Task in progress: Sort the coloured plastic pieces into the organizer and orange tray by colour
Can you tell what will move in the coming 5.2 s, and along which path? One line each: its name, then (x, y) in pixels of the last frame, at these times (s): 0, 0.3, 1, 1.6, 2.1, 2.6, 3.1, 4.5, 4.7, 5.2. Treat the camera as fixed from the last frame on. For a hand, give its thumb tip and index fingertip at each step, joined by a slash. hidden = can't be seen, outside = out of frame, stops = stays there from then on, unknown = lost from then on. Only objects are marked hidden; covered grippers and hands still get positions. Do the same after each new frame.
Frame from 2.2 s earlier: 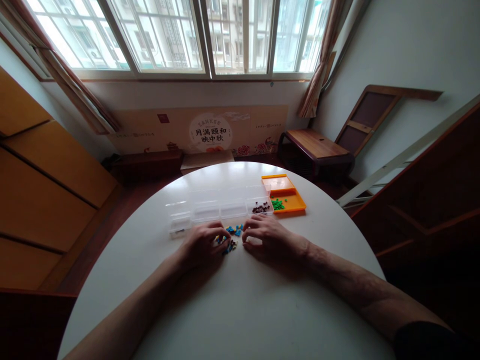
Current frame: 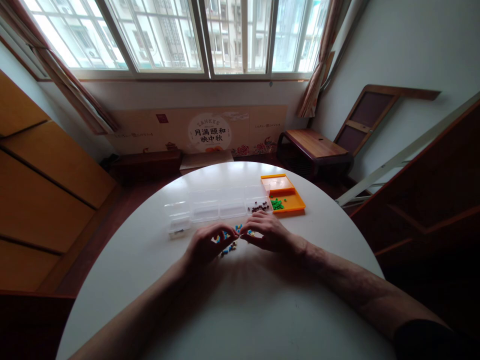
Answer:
small brown plastic piece: (239, 236) (240, 235) (258, 203) hidden hidden hidden hidden hidden hidden hidden
small brown plastic piece: hidden hidden (234, 245) (235, 241) (239, 237) (245, 221) (256, 206) hidden hidden hidden
small brown plastic piece: hidden hidden hidden hidden hidden (236, 242) (237, 243) (239, 239) (239, 239) (250, 214)
left hand: (236, 238)/(235, 237) (237, 239)/(236, 238) (231, 249)/(229, 246) (234, 241)/(234, 242) (238, 237)/(237, 239) (234, 234)/(235, 236) (234, 244)/(236, 243) (237, 238)/(235, 241) (237, 239)/(236, 241) (228, 233)/(231, 233)
right hand: (242, 237)/(242, 237) (243, 236)/(242, 238) (260, 207)/(259, 207) (259, 211)/(257, 212) (243, 241)/(241, 237) (248, 221)/(247, 223) (256, 207)/(260, 211) (241, 243)/(240, 241) (241, 241)/(241, 241) (252, 215)/(253, 217)

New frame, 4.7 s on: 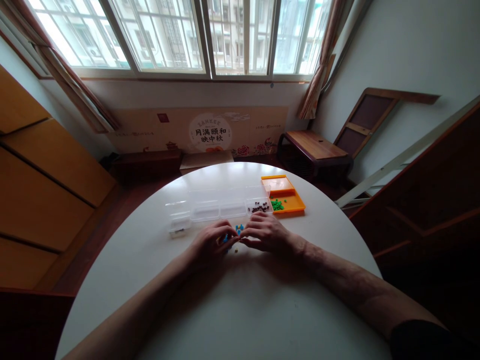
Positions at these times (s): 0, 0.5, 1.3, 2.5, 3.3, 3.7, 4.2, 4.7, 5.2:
small brown plastic piece: (239, 239) (251, 214) (256, 204) hidden hidden hidden hidden hidden hidden
small brown plastic piece: hidden hidden (233, 236) (241, 231) (257, 206) hidden hidden hidden hidden
small brown plastic piece: hidden hidden hidden hidden hidden (233, 235) (234, 232) (241, 233) (248, 219)
left hand: (237, 239)/(236, 241) (228, 233)/(232, 232) (229, 238)/(232, 236) (240, 233)/(241, 236) (233, 234)/(235, 233) (232, 235)/(234, 235) (233, 231)/(233, 234) (241, 234)/(240, 236) (234, 233)/(235, 230)
right hand: (242, 240)/(241, 241) (253, 215)/(254, 217) (259, 210)/(257, 206) (244, 233)/(243, 235) (259, 209)/(258, 208) (259, 211)/(257, 211) (254, 218)/(251, 218) (242, 238)/(243, 235) (251, 219)/(250, 221)

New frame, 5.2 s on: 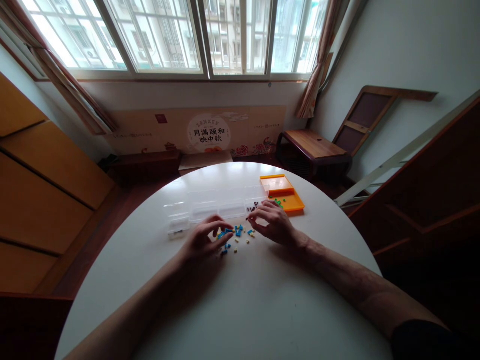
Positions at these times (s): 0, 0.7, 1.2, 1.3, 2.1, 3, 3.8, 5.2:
small brown plastic piece: (247, 219) (254, 208) hidden hidden hidden hidden hidden hidden
small brown plastic piece: hidden (225, 238) (226, 237) (229, 236) (233, 231) (239, 234) (257, 204) hidden
left hand: (232, 234)/(234, 231) (222, 238)/(226, 239) (226, 240)/(227, 240) (226, 239)/(228, 239) (232, 232)/(232, 233) (238, 237)/(239, 235) (221, 231)/(223, 231) (229, 229)/(229, 231)
right hand: (250, 219)/(249, 222) (257, 212)/(256, 213) (257, 212)/(255, 213) (257, 213)/(255, 213) (246, 231)/(244, 230) (242, 235)/(241, 237) (258, 206)/(259, 206) (244, 231)/(244, 231)

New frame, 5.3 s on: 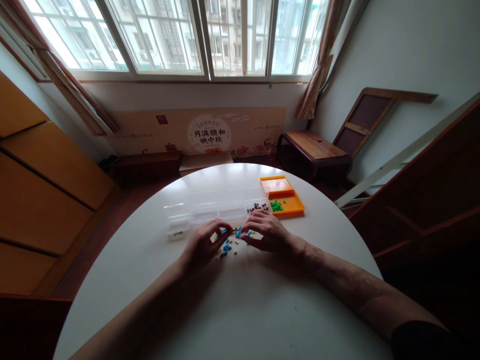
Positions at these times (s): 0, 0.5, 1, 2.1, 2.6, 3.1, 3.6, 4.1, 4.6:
small brown plastic piece: (233, 231) (238, 235) (256, 206) hidden hidden hidden hidden hidden hidden
small brown plastic piece: hidden hidden hidden (234, 230) (240, 232) (259, 206) hidden hidden hidden
small blue plastic piece: hidden hidden hidden hidden hidden (249, 234) (249, 234) (247, 233) (242, 222)
left hand: (231, 233)/(231, 234) (235, 236)/(236, 238) (222, 240)/(219, 244) (235, 230)/(233, 234) (239, 233)/(239, 236) (223, 233)/(223, 234) (222, 234)/(223, 235) (223, 234)/(223, 236) (226, 233)/(228, 230)
right hand: (242, 237)/(242, 236) (241, 237)/(241, 236) (257, 210)/(257, 212) (242, 239)/(241, 235) (241, 237)/(241, 235) (259, 208)/(261, 210) (251, 232)/(249, 233) (251, 235)/(248, 237) (247, 222)/(245, 223)

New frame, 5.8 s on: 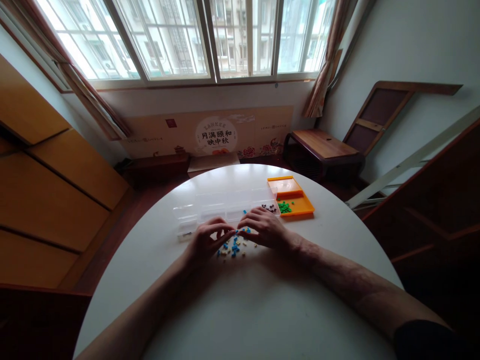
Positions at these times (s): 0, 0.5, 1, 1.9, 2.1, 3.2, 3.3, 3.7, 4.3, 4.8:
small blue plastic piece: (237, 231) (246, 212) (247, 207) stops
small blue plastic piece: hidden (245, 233) (245, 235) (244, 231) (246, 216) hidden hidden hidden hidden hidden
small blue plastic piece: hidden hidden hidden (235, 239) (235, 238) (239, 226) (245, 216) hidden hidden hidden
small blue plastic piece: hidden hidden hidden hidden hidden hidden (248, 231) (248, 231) (247, 230) (247, 209)
right hand: (238, 235)/(239, 231) (247, 214)/(247, 216) (247, 236)/(246, 235) (246, 233)/(246, 233) (248, 217)/(249, 218) (242, 228)/(242, 228) (246, 216)/(247, 218) (248, 221)/(249, 223) (246, 231)/(249, 232) (250, 212)/(247, 210)

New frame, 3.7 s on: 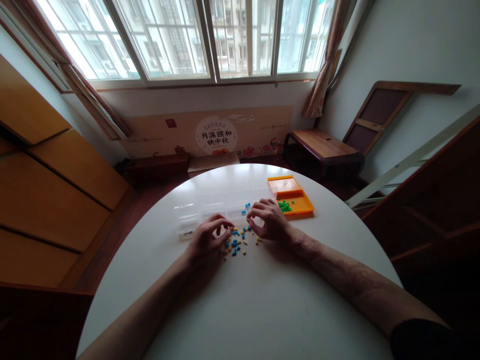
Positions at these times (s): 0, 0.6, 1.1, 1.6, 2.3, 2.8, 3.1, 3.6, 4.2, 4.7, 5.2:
small blue plastic piece: (249, 229) (248, 228) (247, 207) hidden hidden hidden hidden hidden hidden hidden hidden
small blue plastic piece: hidden hidden (246, 230) (247, 228) (247, 212) hidden hidden hidden hidden hidden hidden
small blue plastic piece: hidden hidden hidden hidden (243, 231) (243, 230) (243, 231) (244, 232) (241, 231) (246, 212) hidden
small blue plastic piece: hidden hidden hidden hidden hidden hidden (235, 234) (235, 231) (230, 216) stops
left hand: (232, 229)/(235, 230) (232, 229)/(234, 230) (232, 231)/(234, 231) (234, 233)/(234, 232) (235, 234)/(234, 235) (235, 235)/(237, 235) (236, 235)/(235, 236) (235, 232)/(234, 234) (227, 217)/(228, 217) stops
right hand: (248, 220)/(250, 222) (247, 230)/(249, 230) (251, 211)/(248, 209) (247, 228)/(249, 230) (249, 213)/(248, 214) (246, 230)/(243, 230) (246, 232)/(244, 232) (246, 232)/(246, 233) (244, 232)/(243, 233) (248, 215)/(244, 213) (245, 224)/(241, 224)

